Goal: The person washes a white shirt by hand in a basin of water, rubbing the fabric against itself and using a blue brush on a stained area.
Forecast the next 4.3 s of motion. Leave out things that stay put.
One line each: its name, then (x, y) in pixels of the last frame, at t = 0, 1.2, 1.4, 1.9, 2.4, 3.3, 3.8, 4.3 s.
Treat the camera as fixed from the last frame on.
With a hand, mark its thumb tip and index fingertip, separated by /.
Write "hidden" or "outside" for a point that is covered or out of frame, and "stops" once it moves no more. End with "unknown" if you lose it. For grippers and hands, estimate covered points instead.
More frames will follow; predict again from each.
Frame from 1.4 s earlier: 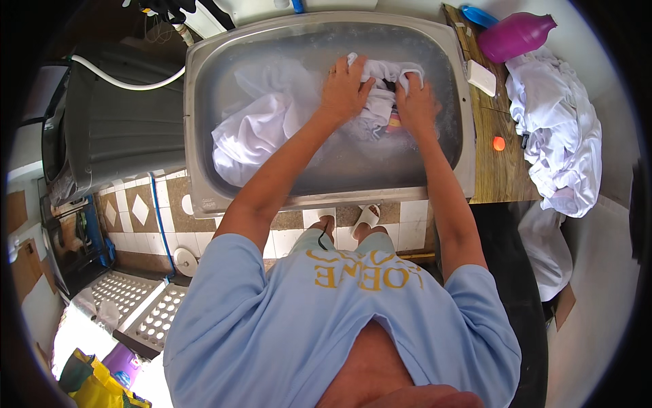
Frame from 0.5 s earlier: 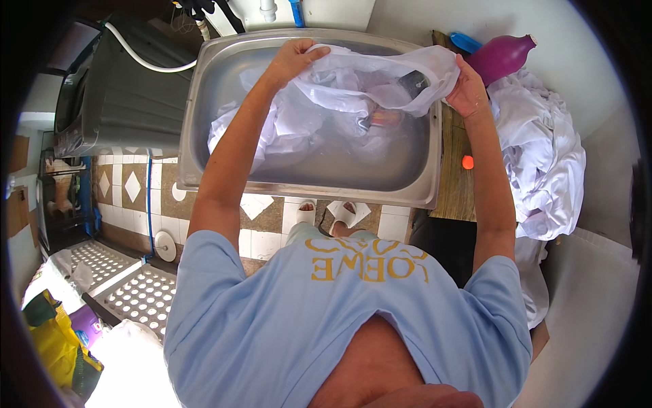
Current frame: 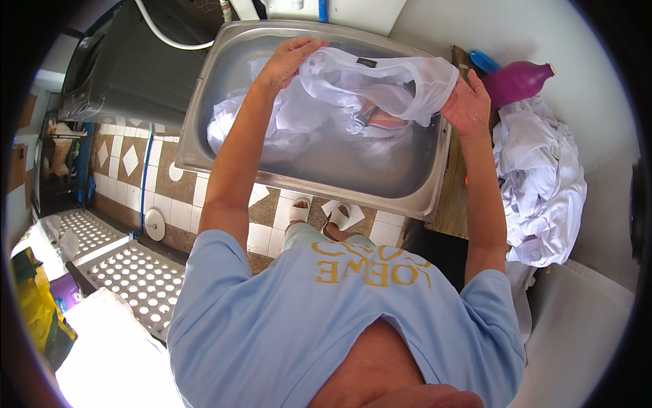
white tank top with Dickies logo: (375, 92) (366, 95) (368, 95) (363, 93) (365, 91) (380, 67) (382, 65) (378, 44)
left hand: (320, 43)/(326, 45) (310, 61)/(311, 47) (312, 61)/(313, 48) (306, 58)/(308, 43) (298, 53)/(296, 38) outside outside unknown
right hand: (470, 71)/(437, 61) (475, 59)/(424, 49) (476, 57)/(426, 42) (471, 51)/(420, 32) (487, 57)/(436, 40) unknown

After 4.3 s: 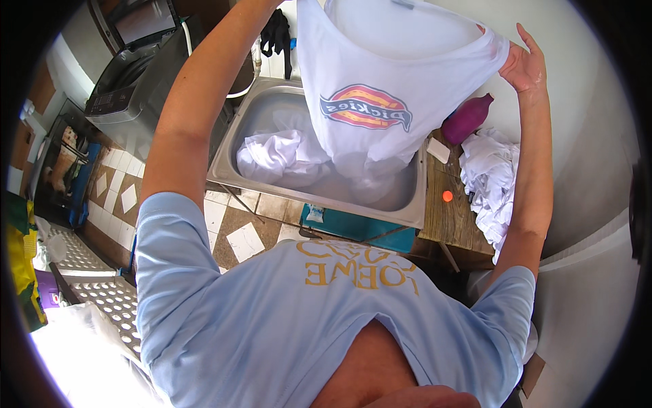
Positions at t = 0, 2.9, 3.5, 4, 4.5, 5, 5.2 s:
white tank top with Dickies logo: (377, 92) (426, 117) (373, 149) (381, 153) (362, 159) (378, 144) (391, 111)
left hand: outside (376, 111)/(374, 102) (377, 150)/(374, 132) (389, 130)/(383, 131) (358, 152)/(350, 133) (366, 148)/(359, 117) (377, 154)/(367, 109)

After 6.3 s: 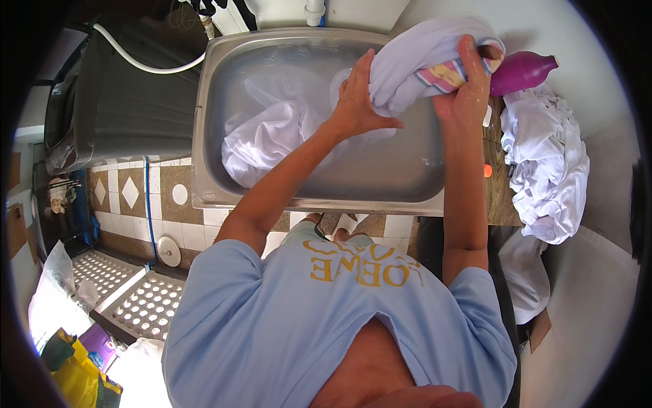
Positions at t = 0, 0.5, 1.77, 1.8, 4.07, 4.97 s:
white tank top with Dickies logo: (423, 61) (437, 94) (423, 104) (428, 108) (110, 278) (85, 238)
left hand: (397, 108)/(378, 54) (444, 103)/(440, 67) (425, 110)/(425, 102) (428, 112)/(428, 105) (98, 288)/(102, 276) (76, 253)/(81, 248)
right hand: (467, 43)/(472, 32) (435, 95)/(393, 77) (406, 58)/(382, 74) (408, 57)/(385, 74) (81, 260)/(86, 257) (58, 229)/(62, 227)

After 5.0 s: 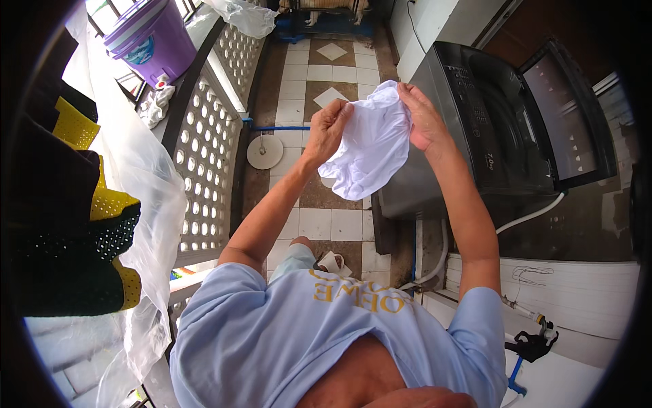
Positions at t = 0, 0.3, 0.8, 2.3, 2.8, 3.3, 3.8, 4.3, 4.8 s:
white tank top with Dickies logo: (369, 141) (348, 69) (329, 24) (336, 48) (326, 55) (326, 37) (349, 25) (370, 12) (363, 24)
left hand: (349, 107)/(349, 115) (291, 29)/(297, 36) outside (282, 36)/(282, 40) (282, 38)/(282, 41) outside (302, 80)/(299, 78) (340, 63)/(340, 61) (303, 26)/(310, 28)
right hand: (398, 85)/(392, 85) (405, 51)/(408, 48) (396, 10)/(396, 12) (401, 2)/(397, 4) (377, 22)/(375, 26) (345, 2)/outside outside outside outside

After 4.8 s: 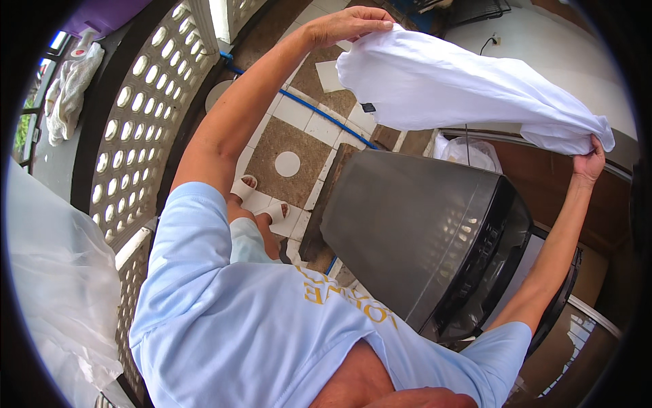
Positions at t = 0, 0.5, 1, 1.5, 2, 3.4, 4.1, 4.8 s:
white tank top with Dickies logo: (464, 87) (445, 83) (430, 106) (403, 75) (393, 52) (416, 112) (475, 89) (544, 198)
left hand: (393, 28)/(396, 33) (409, 183)/(429, 147) (399, 221)/(427, 195) (388, 66)/(388, 5) (440, 24)/outside outside (416, 83)/(416, 33) unknown
right hand: (592, 132)/(593, 122) (557, 83)/(556, 73) (556, 67)/(556, 57) (527, 81)/(527, 74) (507, 93)/(509, 85) (518, 104)/(511, 83) unknown

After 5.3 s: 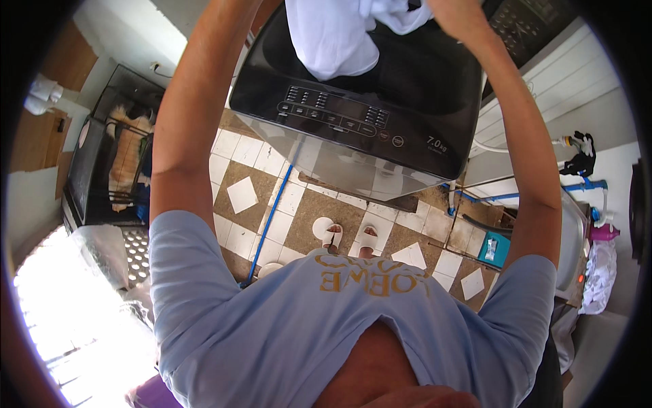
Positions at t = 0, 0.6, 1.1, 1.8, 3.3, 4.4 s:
left hand: outside (468, 181)/(473, 168) (539, 258)/(543, 255) (532, 241)/(529, 238) (538, 241)/(541, 237) (561, 242)/(562, 237)
right hand: (399, 8)/outside (480, 279)/(486, 272) (511, 328)/(514, 324) (553, 279)/(552, 275) (558, 242)/(559, 234) (571, 239)/(570, 238)

